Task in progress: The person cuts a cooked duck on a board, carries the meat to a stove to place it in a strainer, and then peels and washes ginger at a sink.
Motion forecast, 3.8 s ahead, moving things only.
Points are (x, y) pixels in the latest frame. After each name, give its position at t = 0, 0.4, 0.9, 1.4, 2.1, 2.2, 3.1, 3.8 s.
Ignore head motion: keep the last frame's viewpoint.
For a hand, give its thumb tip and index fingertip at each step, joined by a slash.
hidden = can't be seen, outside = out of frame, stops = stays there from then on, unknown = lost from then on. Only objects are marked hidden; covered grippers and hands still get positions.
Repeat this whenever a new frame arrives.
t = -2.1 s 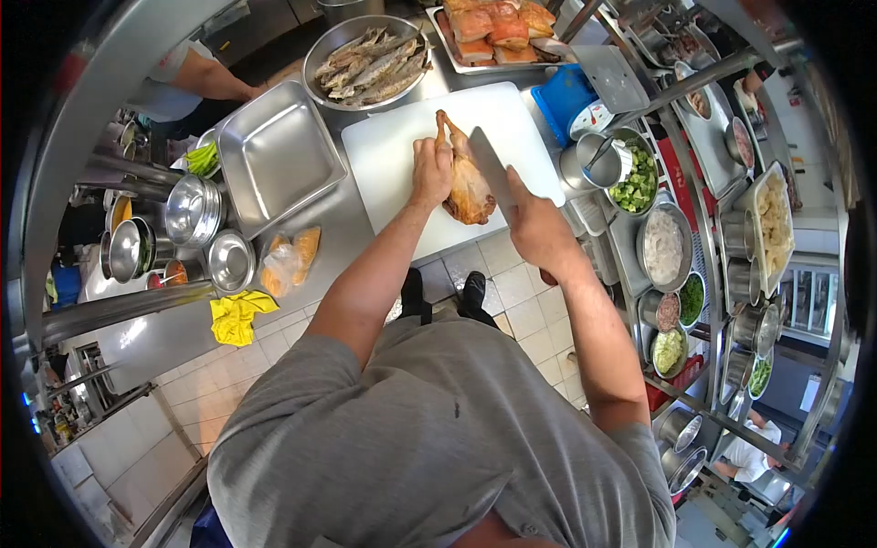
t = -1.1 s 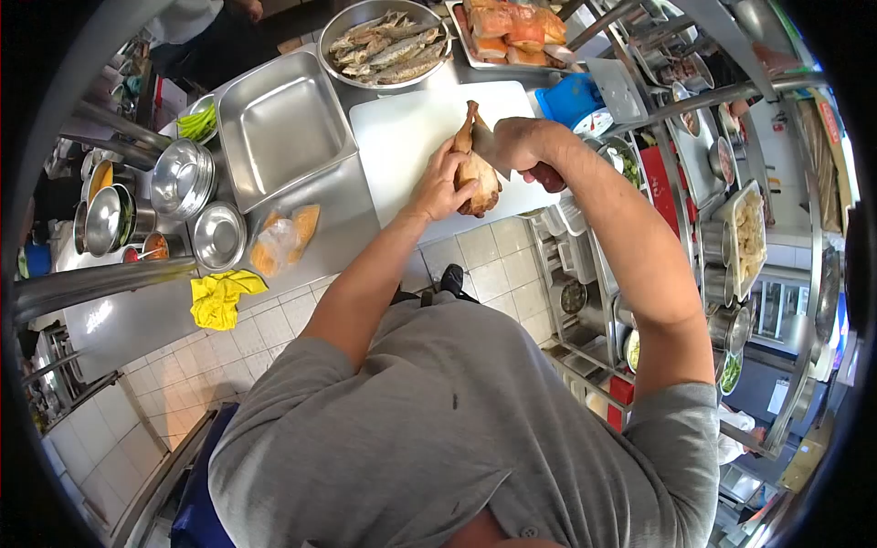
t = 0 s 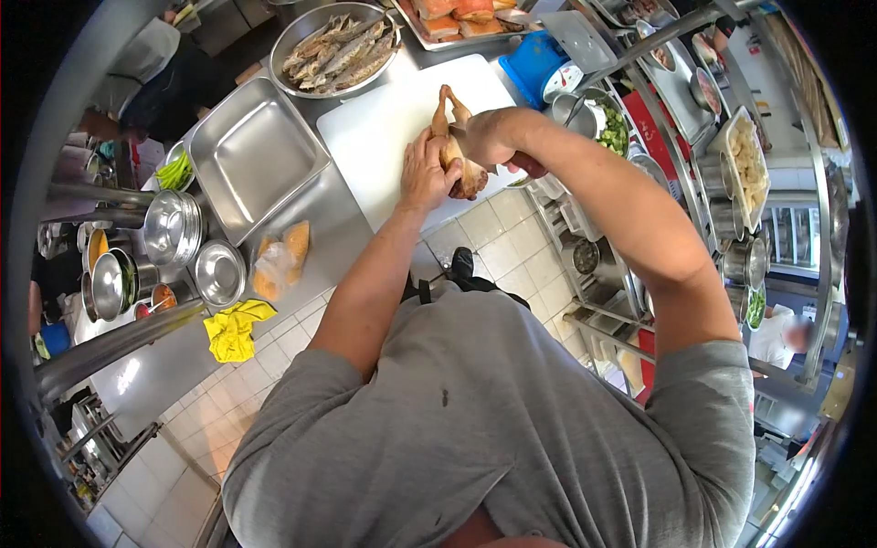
cleaver with red handle: (463, 140) (464, 150) (467, 161) (475, 156) (477, 156) (470, 153) (471, 149) (476, 174)
cooked duck with leg: (459, 158) (453, 151) (463, 155) (472, 150) (470, 145) (468, 145) (473, 140) (480, 138)
left hand: (459, 161)/(445, 135) (457, 160)/(443, 135) (458, 163)/(446, 142) (472, 126)/(465, 109) (460, 113)/(454, 105) (458, 115)/(453, 108) (464, 113)/(458, 104) (519, 129)/(519, 100)
right hand: (494, 153)/(499, 159) (493, 172)/(502, 177) (506, 200)/(500, 181) (514, 191)/(512, 177) (515, 192)/(514, 176) (505, 187)/(504, 172) (506, 191)/(503, 178) (503, 182)/(502, 172)

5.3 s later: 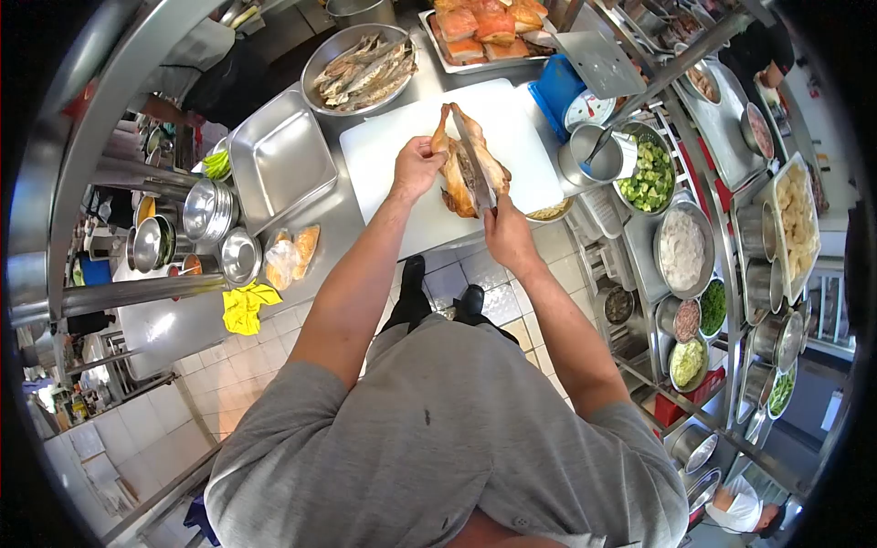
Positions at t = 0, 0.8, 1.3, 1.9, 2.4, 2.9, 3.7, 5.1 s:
cleaver with red handle: (474, 167) (466, 169) (530, 134) (503, 120) (503, 120) (503, 120) (494, 111) (416, 188)
cooked duck with leg: (465, 167) (445, 177) (417, 164) (407, 173) (404, 183) (403, 178) (415, 172) (424, 165)
cooked duck half: (485, 158) (485, 158) (485, 158) (503, 173) (674, 207) (642, 142) hidden hidden
left hand: (445, 151)/(438, 139) (433, 145)/(425, 145) (443, 196)/(414, 161) (394, 192)/(410, 174) (386, 192)/(396, 196) (404, 201)/(382, 200) (395, 199)/(366, 183) (395, 194)/(382, 179)
right hand: (488, 208)/(497, 197) (478, 204)/(488, 197) (543, 173)/(552, 163) (496, 178)/(501, 152) (682, 206)/(668, 197) (653, 134)/(649, 132) (503, 156)/(510, 141) (444, 217)/(454, 209)

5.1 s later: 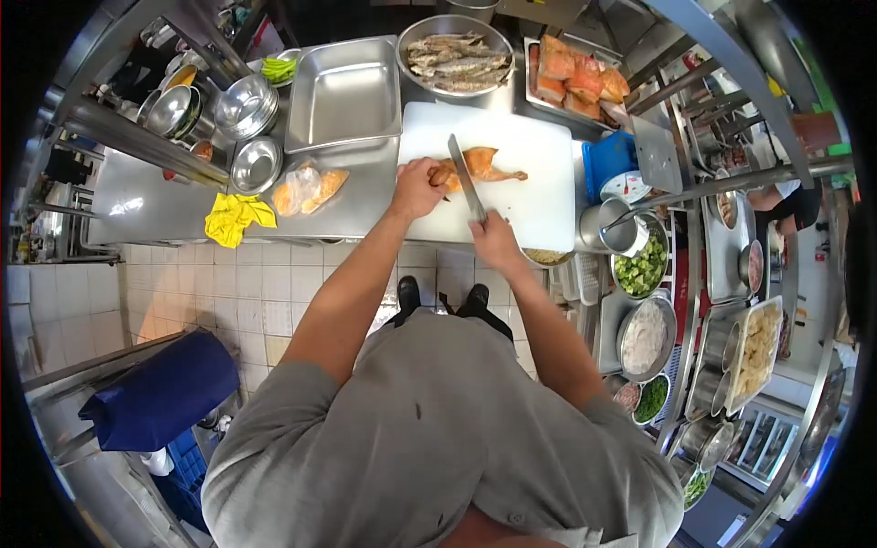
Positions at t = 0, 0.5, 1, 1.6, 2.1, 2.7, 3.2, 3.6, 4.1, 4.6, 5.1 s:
cleaver with red handle: (467, 182) (552, 165) (552, 165) hidden hidden hidden hidden hidden hidden hidden hidden
cooked duck with leg: (477, 166) (477, 163) (342, 242) (188, 360) (104, 334) (62, 309) (51, 260) (39, 247) (52, 167) (58, 144) (64, 122)
cooked duck breast piece: (443, 175) (410, 200) (279, 279) (180, 355) (106, 329) (63, 311) (51, 262) (45, 253) (48, 167) (56, 143) (63, 119)
plastic bag with tapered orange food: (323, 189) (323, 189) (323, 189) (305, 200) (219, 244) (73, 267) (71, 228) (55, 199) (75, 139) (61, 125) (66, 110)
plastic bag with rounded orange food: (293, 190) (293, 190) (293, 190) (232, 215) (189, 236) (62, 268) (64, 226) (49, 198) (70, 135) (57, 126) (62, 112)
left hand: (439, 179)/(434, 160) (386, 193)/(408, 182) (352, 238)/(389, 221) (174, 373)/(180, 337) (102, 340)/(105, 316) (62, 318)/(64, 307) (49, 267)/(52, 255) (43, 258)/(46, 248) (46, 173)/(51, 162) (53, 147)/(58, 139) (61, 121)/(65, 116)
right hand: (475, 219)/(486, 216) (488, 172)/(503, 147) (365, 258)/(354, 225) (304, 219)/(285, 193) (195, 257)/(199, 245) (62, 266)/(68, 267) (64, 219)/(66, 227) (49, 193)/(52, 199) (68, 133)/(72, 135) (58, 121)/(59, 126) (63, 106)/(64, 111)

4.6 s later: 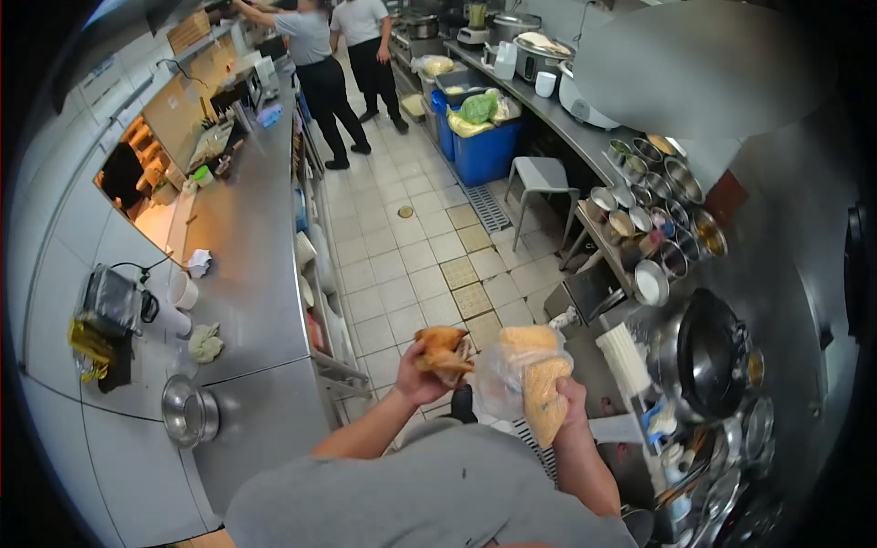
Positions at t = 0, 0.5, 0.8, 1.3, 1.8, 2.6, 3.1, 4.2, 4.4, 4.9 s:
cooked duck with leg: (444, 362) (503, 172) (446, 115) (374, 73) (359, 53) hidden hidden (400, 5) (400, 5) (416, 11)
cooked duck breast piece: (441, 340) (509, 158) (446, 111) (368, 77) hidden hidden (371, 32) (372, 15) (372, 13) (365, 16)
plastic bag with tapered orange food: (537, 397) (551, 174) (491, 95) (454, 78) (377, 38) (372, 23) (403, 5) (368, 14) (366, 12) (359, 13)
plastic bag with rounded orange food: (526, 345) (539, 150) (477, 83) (446, 72) (368, 37) (369, 21) (404, 0) (375, 12) (372, 10) (362, 12)
left hand: (421, 337)/(461, 332) (502, 153)/(519, 160) (438, 106)/(453, 112) (360, 74)/(373, 78) (357, 53)/(366, 54) (371, 40)/(376, 39) (372, 30)/(376, 31) (372, 14)/(377, 17) (368, 9)/(376, 12) (358, 12)/(367, 15)
right hand: (563, 377)/(528, 358) (563, 158)/(541, 160) (493, 86)/(480, 93) (452, 66)/(447, 75) (379, 35)/(371, 41) (373, 20)/(370, 24) outside/(404, 0) (369, 11)/(375, 10) (401, 9)/(403, 11) (418, 15)/(420, 16)

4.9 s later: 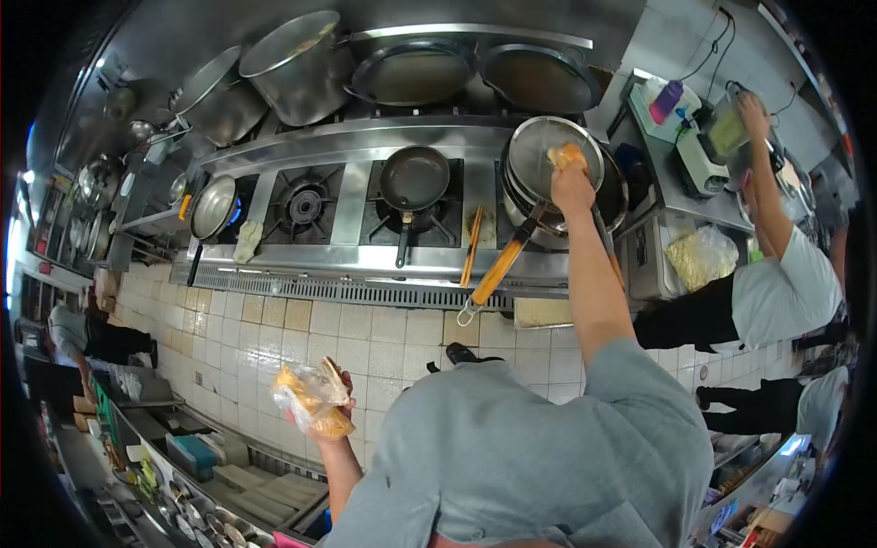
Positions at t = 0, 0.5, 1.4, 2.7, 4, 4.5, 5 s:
cooked duck breast piece: (334, 379) (315, 352) (329, 365) (207, 402) (104, 378) (94, 377) (72, 399)
plastic bag with tapered orange food: (326, 418) (309, 393) (323, 411) (234, 434) (127, 405) (110, 390) (87, 417)
plastic bag with rounded orange food: (293, 388) (277, 365) (291, 383) (197, 421) (113, 404) (99, 388) (77, 409)
mesh strainer with wooden handle: (554, 159) (556, 160) (546, 78) hidden hidden hidden hidden
left hand: (283, 406)/(316, 362) (267, 379)/(296, 334) (281, 397)/(310, 349) (192, 435)/(196, 399) (113, 402)/(115, 396) (97, 385)/(102, 391) (98, 429)/(97, 430)
right hand: (556, 167)/(575, 169) (516, 247)/(497, 261) (523, 207)/(496, 219) (256, 354)/(254, 345) (101, 375)/(105, 384) (92, 373)/(94, 381) (72, 397)/(72, 404)

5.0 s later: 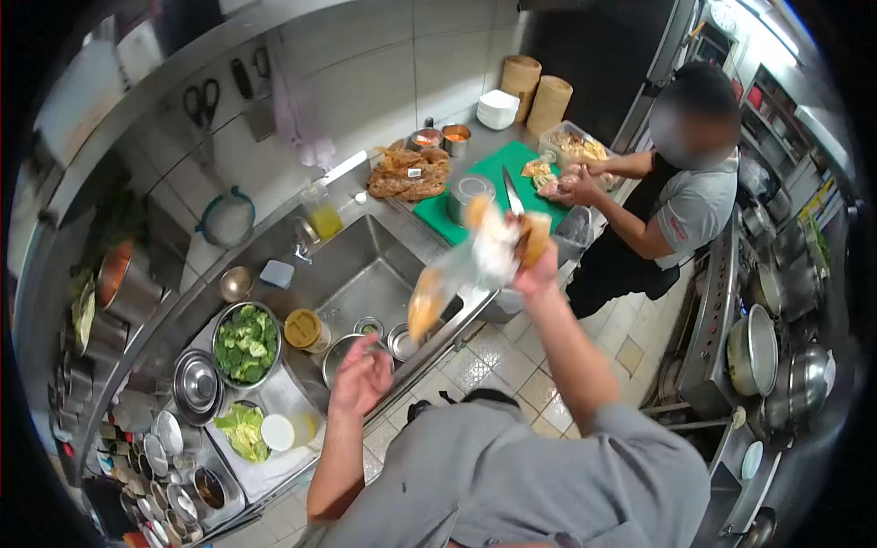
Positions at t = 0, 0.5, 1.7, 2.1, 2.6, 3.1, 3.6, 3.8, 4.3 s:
cooked duck breast piece: (530, 238) (522, 162) (531, 144) hidden hidden hidden hidden hidden hidden
plastic bag with tapered orange food: (432, 295) (481, 221) (410, 332) (440, 355) (552, 530) outside outside outside outside
plastic bag with rounded orange food: (488, 233) (481, 168) (466, 167) hidden hidden hidden hidden hidden hidden
left hand: (358, 363)/(371, 331) (487, 208)/(483, 196) (399, 294)/(417, 295) (439, 319)/(436, 318) (574, 545)/(564, 539) outside unknown
right hand: (542, 220)/(517, 209) (520, 155)/(504, 152) (467, 163)/(467, 154) (488, 169)/(485, 165) (490, 497)/(487, 497) (458, 499)/(457, 490) outside outside outside

